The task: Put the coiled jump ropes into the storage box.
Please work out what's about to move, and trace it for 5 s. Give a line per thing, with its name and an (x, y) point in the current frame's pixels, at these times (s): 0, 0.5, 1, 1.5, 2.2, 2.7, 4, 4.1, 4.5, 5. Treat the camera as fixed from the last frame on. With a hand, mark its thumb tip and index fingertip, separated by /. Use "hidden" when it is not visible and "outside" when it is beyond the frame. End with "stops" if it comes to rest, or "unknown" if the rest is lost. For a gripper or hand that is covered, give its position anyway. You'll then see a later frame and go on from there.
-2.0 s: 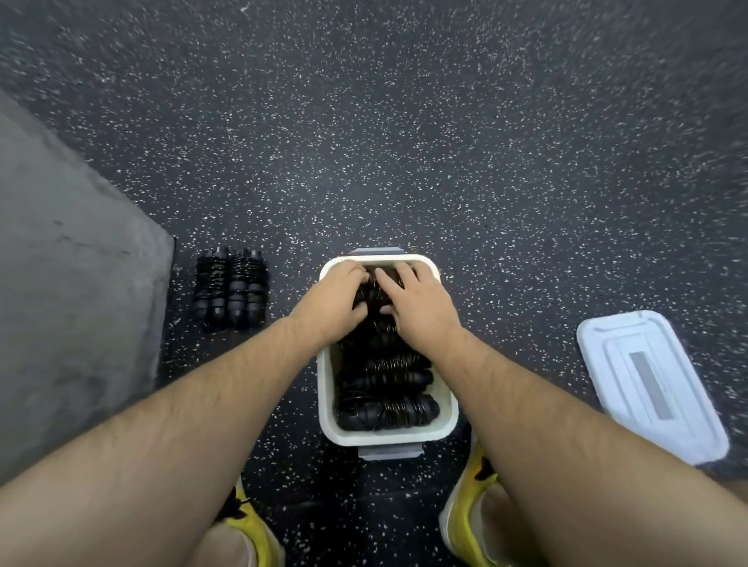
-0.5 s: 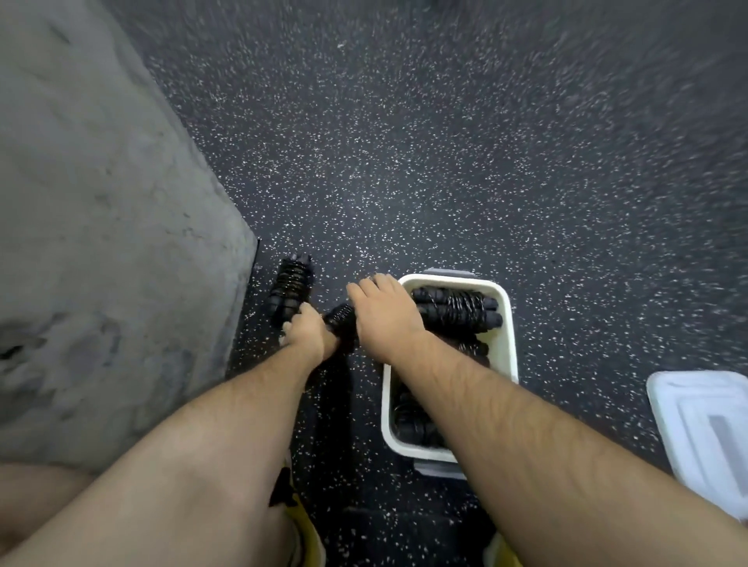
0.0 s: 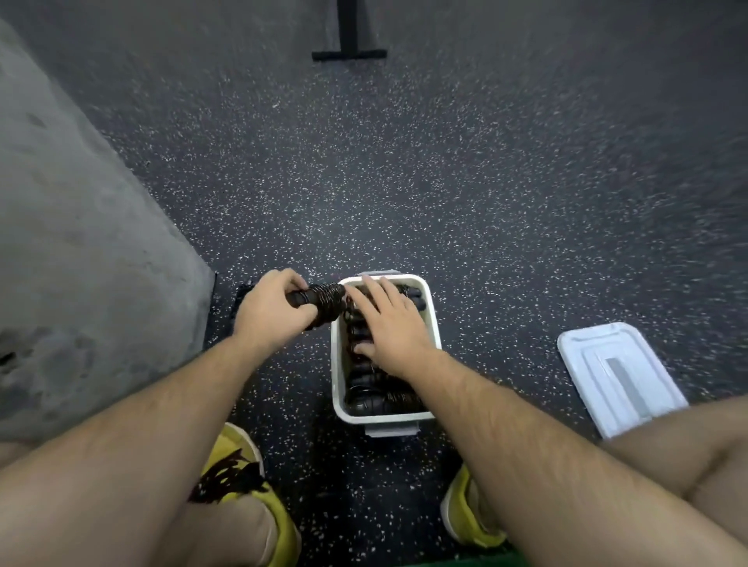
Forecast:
black coiled jump rope: (309, 303) (380, 326) hidden hidden (387, 329) stops
black coiled jump rope: (243, 299) (243, 299) (243, 299) (243, 299) (243, 299) (243, 295) (388, 373) (388, 369) (388, 375) hidden
left hand: (310, 309)/(307, 296) (371, 323)/(373, 307) (375, 321)/(368, 295) (380, 322)/(370, 296) (262, 312)/(240, 288) (256, 314)/(225, 283) (386, 342)/(373, 315) (382, 349)/(373, 319) (382, 353)/(376, 327) (382, 327)/(378, 302)
right hand: (357, 347)/(352, 283) (390, 351)/(386, 304) (380, 301)/(382, 278) (384, 314)/(383, 293) (290, 314)/(277, 278) (290, 314)/(281, 274) (385, 395)/(393, 357) (384, 387)/(391, 352) (391, 331)/(394, 302) (393, 343)/(396, 309)

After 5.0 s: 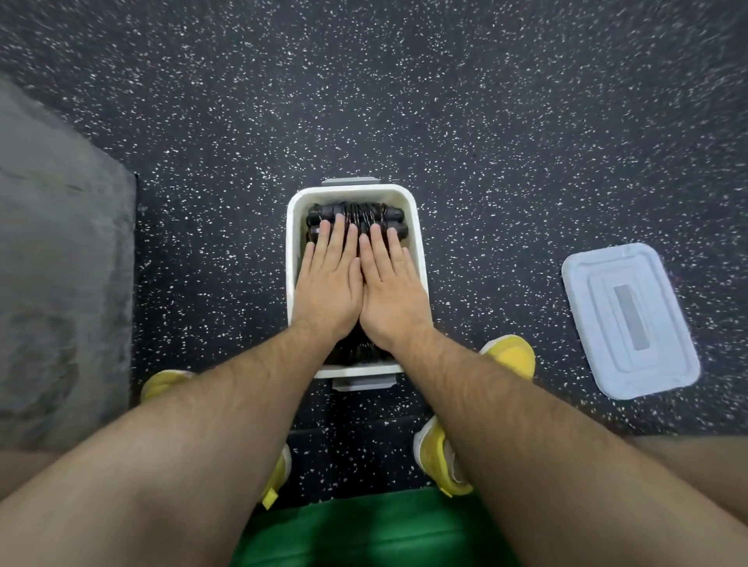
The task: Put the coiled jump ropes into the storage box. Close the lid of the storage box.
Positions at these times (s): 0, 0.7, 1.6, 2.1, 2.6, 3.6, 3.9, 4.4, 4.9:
pale blue storage box lid: (631, 318) (631, 318) (631, 318) (542, 294) (541, 257) (358, 276) stops
left hand: (352, 260)/(347, 225) (352, 257)/(346, 220) (582, 353)/(596, 329) (540, 299)/(534, 273) (549, 259)/(528, 224) (345, 271)/(282, 253) (348, 277)/(332, 202) (392, 297)/(363, 216) (392, 296)/(365, 215)
right hand: (367, 279)/(371, 235) (365, 277)/(373, 234) (587, 353)/(594, 335) (586, 322)/(608, 301) (576, 273)/(642, 275) (367, 289)/(435, 270) (385, 271)/(435, 264) (360, 207)/(372, 144) (362, 212)/(360, 178)

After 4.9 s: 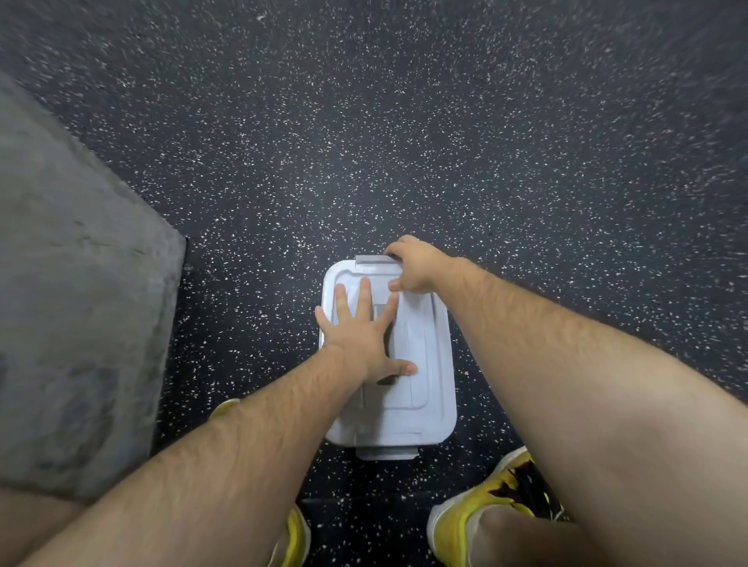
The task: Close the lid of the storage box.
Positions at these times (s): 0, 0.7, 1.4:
left hand: (417, 367)/(394, 289) (399, 403)/(391, 353) (371, 427)/(388, 388)
right hand: (390, 286)/(389, 255) (419, 431)/(418, 382) (400, 434)/(413, 398)

